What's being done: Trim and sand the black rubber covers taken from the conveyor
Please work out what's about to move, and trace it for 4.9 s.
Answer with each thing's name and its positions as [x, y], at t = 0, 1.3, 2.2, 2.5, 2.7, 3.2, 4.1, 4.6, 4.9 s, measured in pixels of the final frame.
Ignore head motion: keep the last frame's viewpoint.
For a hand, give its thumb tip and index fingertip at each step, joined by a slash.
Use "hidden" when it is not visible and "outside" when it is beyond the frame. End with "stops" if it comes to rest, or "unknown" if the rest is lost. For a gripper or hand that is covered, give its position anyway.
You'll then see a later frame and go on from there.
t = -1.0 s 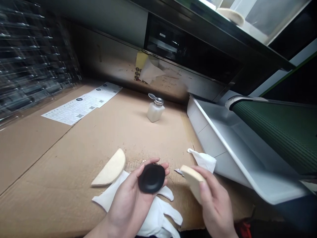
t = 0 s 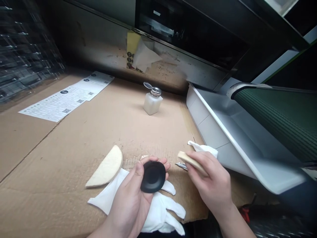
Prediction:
cream half-round sanding pad: [193, 164] [149, 194] [165, 188] [174, 174] [192, 176] [164, 163] [142, 188] [156, 187] [154, 183]
left hand: [142, 162]/[155, 160] [143, 162]/[156, 158] [150, 166]/[164, 165] [144, 162]/[161, 162] [138, 160]/[159, 161] [142, 163]/[160, 160] [134, 161]/[159, 162] [138, 160]/[160, 159] [139, 160]/[160, 161]
right hand: [187, 166]/[182, 156] [160, 199]/[151, 195] [169, 185]/[160, 186] [175, 176]/[172, 167] [187, 173]/[190, 162] [165, 166]/[163, 158] [150, 198]/[143, 183] [157, 185]/[153, 175] [157, 188]/[152, 177]

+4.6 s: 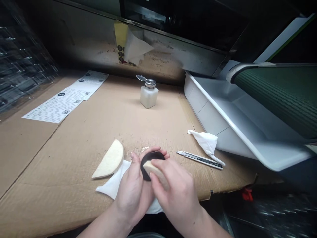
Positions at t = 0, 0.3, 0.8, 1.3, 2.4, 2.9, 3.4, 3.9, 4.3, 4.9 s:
black rubber cover: [152, 163] [151, 162] [152, 161] [154, 168] [156, 167] [153, 167] [151, 166] [151, 166] [152, 168] [153, 173]
cream half-round sanding pad: [157, 174] [154, 171] [141, 169] [183, 167] [172, 172] [179, 161] [188, 173] stops
crumpled white wiping cloth: [207, 142] [207, 142] [207, 142] [207, 142] [207, 142] [207, 142] [207, 142] [199, 134] [193, 129] [146, 157]
left hand: [136, 151]/[158, 149] [137, 151]/[157, 150] [135, 152]/[158, 152] [134, 150]/[160, 149] [146, 151]/[160, 150] [142, 151]/[157, 148] [138, 151]/[152, 147] [139, 152]/[153, 148] [138, 152]/[153, 148] [141, 151]/[157, 145]
right hand: [156, 171]/[151, 163] [155, 174]/[150, 164] [149, 171]/[142, 162] [187, 173]/[180, 167] [174, 182]/[167, 172] [185, 167]/[179, 159] [193, 157]/[191, 154] [194, 146]/[190, 140] [194, 129]/[192, 132] [152, 153]/[150, 158]

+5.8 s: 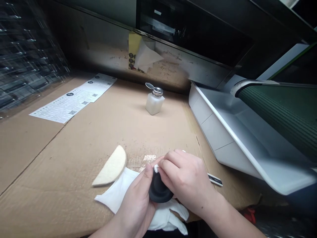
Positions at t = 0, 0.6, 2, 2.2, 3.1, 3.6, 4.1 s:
black rubber cover: [159, 188] [160, 182] [175, 140] stops
black rubber cover: outside outside outside outside [158, 178] [159, 178] [158, 176]
cream half-round sanding pad: [192, 187] [192, 187] [192, 187] [192, 187] [177, 189] [188, 168] [158, 194]
crumpled white wiping cloth: [157, 169] [197, 150] [217, 158] stops
left hand: [153, 163]/[164, 156] [150, 168]/[168, 160] [174, 178]/[172, 171] [166, 172]/[172, 167] [145, 161]/[161, 158] [147, 162]/[161, 160] [147, 162]/[162, 158]
right hand: [165, 165]/[167, 174] [200, 154]/[196, 151] outside [310, 124]/outside [186, 195]/[179, 184] [187, 169]/[179, 160] [168, 199]/[159, 192]

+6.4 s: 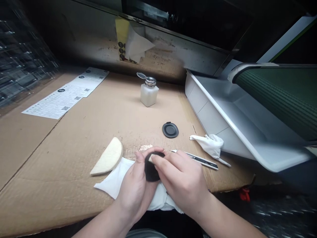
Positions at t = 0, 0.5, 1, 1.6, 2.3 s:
cream half-round sanding pad: [153, 159] [198, 151] [176, 168] [181, 150] [188, 170]
crumpled white wiping cloth: [211, 145] [211, 145] [211, 145] [211, 145] [196, 135]
right hand: [161, 165]/[153, 157] [191, 150]/[193, 140] [177, 168]/[172, 159] [182, 161]/[175, 152] [196, 133]/[194, 135]

